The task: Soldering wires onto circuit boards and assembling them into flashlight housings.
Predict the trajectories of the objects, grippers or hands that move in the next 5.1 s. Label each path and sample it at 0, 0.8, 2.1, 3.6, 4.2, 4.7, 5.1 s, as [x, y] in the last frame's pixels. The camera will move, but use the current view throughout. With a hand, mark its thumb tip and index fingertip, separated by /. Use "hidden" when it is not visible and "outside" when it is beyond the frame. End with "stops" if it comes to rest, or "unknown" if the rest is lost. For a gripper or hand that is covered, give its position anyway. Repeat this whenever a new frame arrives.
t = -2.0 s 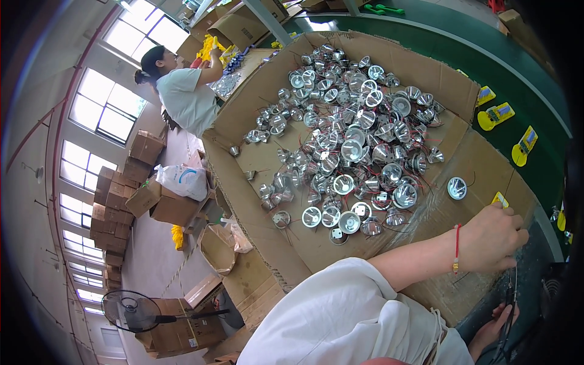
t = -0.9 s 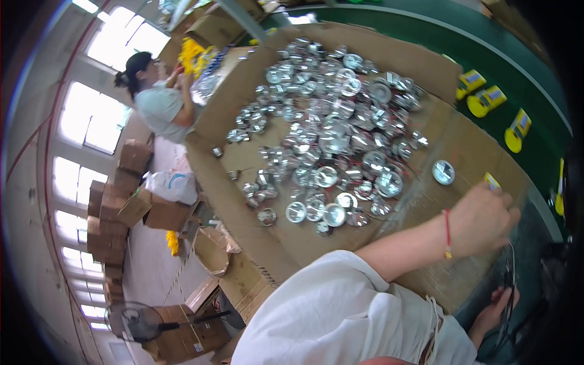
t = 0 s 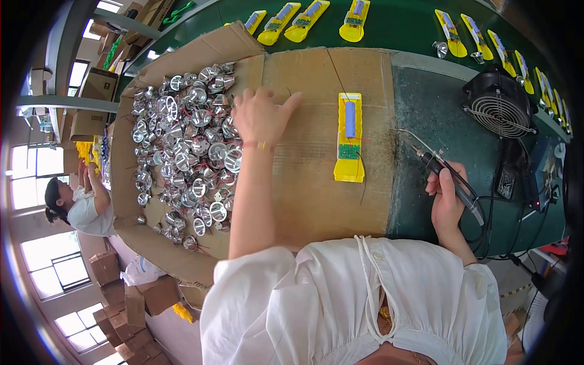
soldering iron with solder feeder: [450, 180] [418, 189] [425, 190] [433, 190] [451, 189] [459, 186] [461, 183]
yellow flashlight housing with battery and board: [355, 21] hidden hidden hidden [392, 10] [373, 74] [358, 124]
left hand: [292, 101]/[277, 94] [337, 160]/[334, 161] [336, 159]/[332, 160] [347, 166]/[342, 165] [403, 25]/[393, 26] [361, 91]/[356, 94] [227, 114]/[210, 102]
right hand: [446, 167]/[441, 163] [399, 180]/[403, 173] [410, 181]/[414, 174] [418, 179]/[421, 173] [435, 178]/[440, 175] [445, 177]/[448, 171] [449, 170]/[450, 165]

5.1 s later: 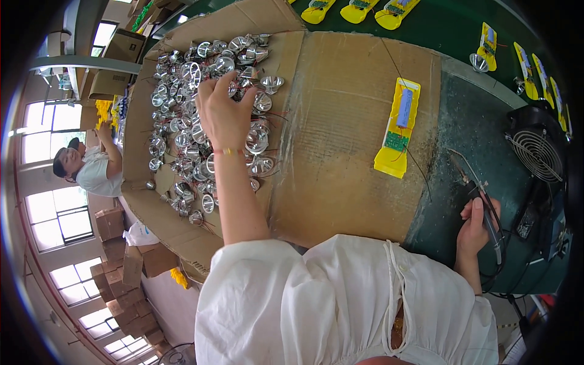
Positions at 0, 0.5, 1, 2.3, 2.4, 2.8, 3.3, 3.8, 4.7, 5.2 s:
soldering iron with solder feeder: [485, 214] [479, 220] [454, 214] [458, 211] [455, 206] [451, 199] [469, 207] [474, 214] [488, 217] [485, 218]
yellow flashlight housing with battery and board: [398, 128] [398, 128] [398, 128] [398, 128] [398, 128] [398, 128] [398, 128] [461, 49] [488, 55] [488, 55]
silver reflector with wires: hidden [303, 141] [370, 187] [370, 184] [371, 184] [370, 183] [370, 181] [440, 79] [476, 61] [476, 61]
silver reflector with wires: hidden [289, 93] [295, 91] [295, 91] [295, 91] [295, 91] [295, 91] [295, 91] [295, 91] [337, 147]
left hand: [255, 90]/[238, 75] [300, 103]/[301, 97] [384, 155]/[377, 153] [376, 151]/[372, 153] [378, 148]/[373, 151] [379, 147]/[374, 151] [377, 144]/[371, 148] [450, 54]/[437, 50] [306, 116]/[308, 110] [333, 127]/[331, 127]
right hand: [478, 197]/[479, 192] [469, 204]/[473, 196] [436, 195]/[444, 191] [442, 193]/[447, 189] [438, 188]/[443, 185] [437, 181]/[439, 178] [455, 188]/[459, 185] [462, 198]/[467, 198] [477, 193]/[479, 189] [480, 199]/[480, 194]

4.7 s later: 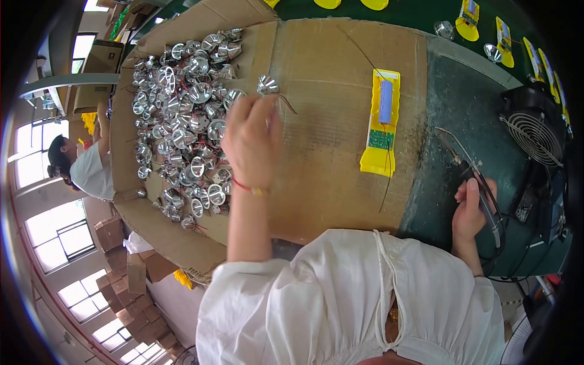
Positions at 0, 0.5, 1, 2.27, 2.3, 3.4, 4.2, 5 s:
soldering iron with solder feeder: [485, 203] [482, 205] [451, 211] [446, 197] [446, 197] [471, 200] [472, 194] [469, 210]
yellow flashlight housing with battery and board: [381, 123] [381, 123] [381, 123] [381, 123] [381, 123] [377, 121] [462, 15] [462, 15]
yellow flashlight housing with battery and board: outside outside outside outside outside outside [400, 44] [381, 122]
silver reflector with wires: [267, 86] [317, 142] hidden hidden hidden [353, 189] [451, 30] [451, 30]
left hand: [281, 112]/[282, 106] [312, 120]/[309, 120] [361, 153]/[356, 156] [359, 151]/[355, 153] [359, 151]/[355, 153] [358, 150]/[354, 150] [378, 65]/[373, 69] [332, 143]/[331, 137]
right hand: [472, 178]/[474, 173] [476, 185]/[476, 179] [430, 192]/[438, 186] [428, 183]/[434, 178] [428, 182]/[434, 177] [460, 183]/[462, 178] [462, 178]/[465, 174] [453, 190]/[457, 183]

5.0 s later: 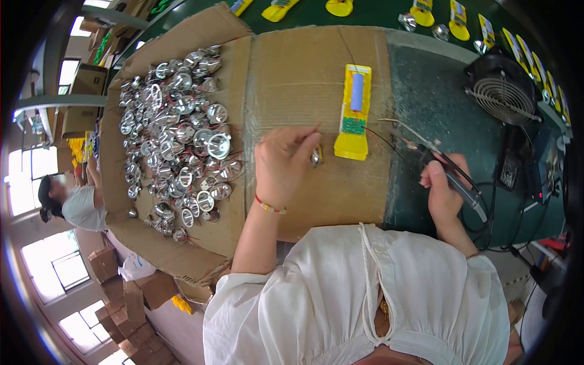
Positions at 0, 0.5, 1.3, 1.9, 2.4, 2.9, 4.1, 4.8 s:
soldering iron with solder feeder: [451, 179] [427, 175] [426, 177] [432, 175] [422, 168] [435, 175] [445, 169] [453, 157]
yellow flashlight housing with battery and board: [339, 6] hidden hidden hidden hidden hidden [366, 16] [349, 86]
silver reflector with wires: [316, 157] hidden hidden hidden hidden [340, 170] [425, 36] [425, 36]
left hand: [311, 134]/[309, 130] [342, 138]/[338, 140] [342, 138]/[338, 139] [345, 139]/[339, 139] [343, 136]/[339, 141] [344, 135]/[337, 143] [369, 41]/[352, 38] [134, 184]/[131, 194]
right hand: [431, 162]/[434, 156] [407, 162]/[414, 158] [406, 163]/[411, 160] [412, 160]/[416, 157] [404, 157]/[409, 154] [417, 160]/[421, 155] [423, 150]/[427, 151] [437, 139]/[437, 144]

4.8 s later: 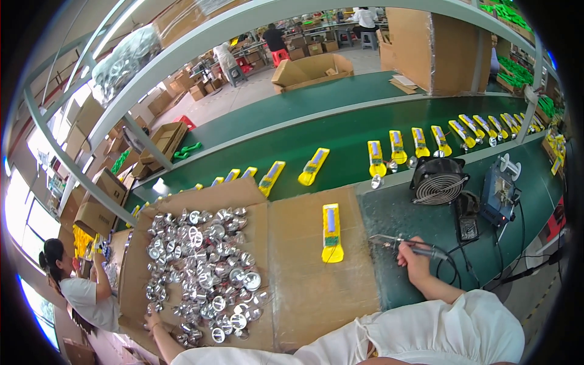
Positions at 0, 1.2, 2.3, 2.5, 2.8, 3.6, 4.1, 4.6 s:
soldering iron with solder feeder: [415, 247] [421, 248] [398, 264] [394, 265] [394, 263] [397, 262] [410, 261] [410, 262]
yellow flashlight housing with battery and board: [332, 233] [330, 239] [337, 250] stops
silver reflector with wires: hidden [284, 233] hidden hidden [333, 289] stops
left hand: [148, 309]/[141, 317] [338, 250]/[327, 232] [333, 268]/[331, 271] [335, 268]/[332, 272] [336, 268]/[332, 272] [337, 268]/[333, 273] [335, 268]/[330, 270] [338, 273]/[334, 271]
right hand: [399, 242]/[401, 246] [403, 242]/[403, 244] [379, 264]/[383, 259] [376, 264]/[379, 261] [376, 264]/[380, 261] [381, 261]/[383, 258] [395, 258]/[395, 255] [392, 262]/[394, 258]

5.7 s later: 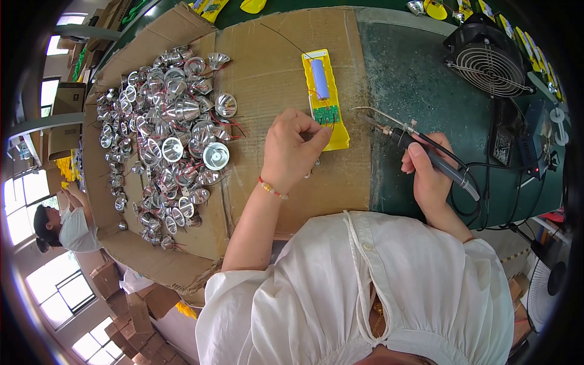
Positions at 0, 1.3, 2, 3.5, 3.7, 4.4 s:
soldering iron with solder feeder: [433, 159] [443, 150] [442, 157] [418, 151] [418, 151] [406, 138]
yellow flashlight housing with battery and board: hidden [325, 70] [326, 87] stops
silver reflector with wires: [309, 171] outside outside hidden hidden hidden
silver reflector with wires: [225, 106] [225, 106] [291, 143] hidden hidden [302, 149]
left hand: [325, 132]/[318, 134] [332, 96]/[299, 54] [281, 110]/[279, 104] [314, 106]/[304, 113] [313, 107]/[304, 113] [318, 113]/[311, 116]
right hand: [412, 145]/[414, 140] [426, 137]/[426, 134] [421, 140]/[423, 137] [393, 138]/[399, 131] [391, 138]/[398, 134] [383, 124]/[387, 122]

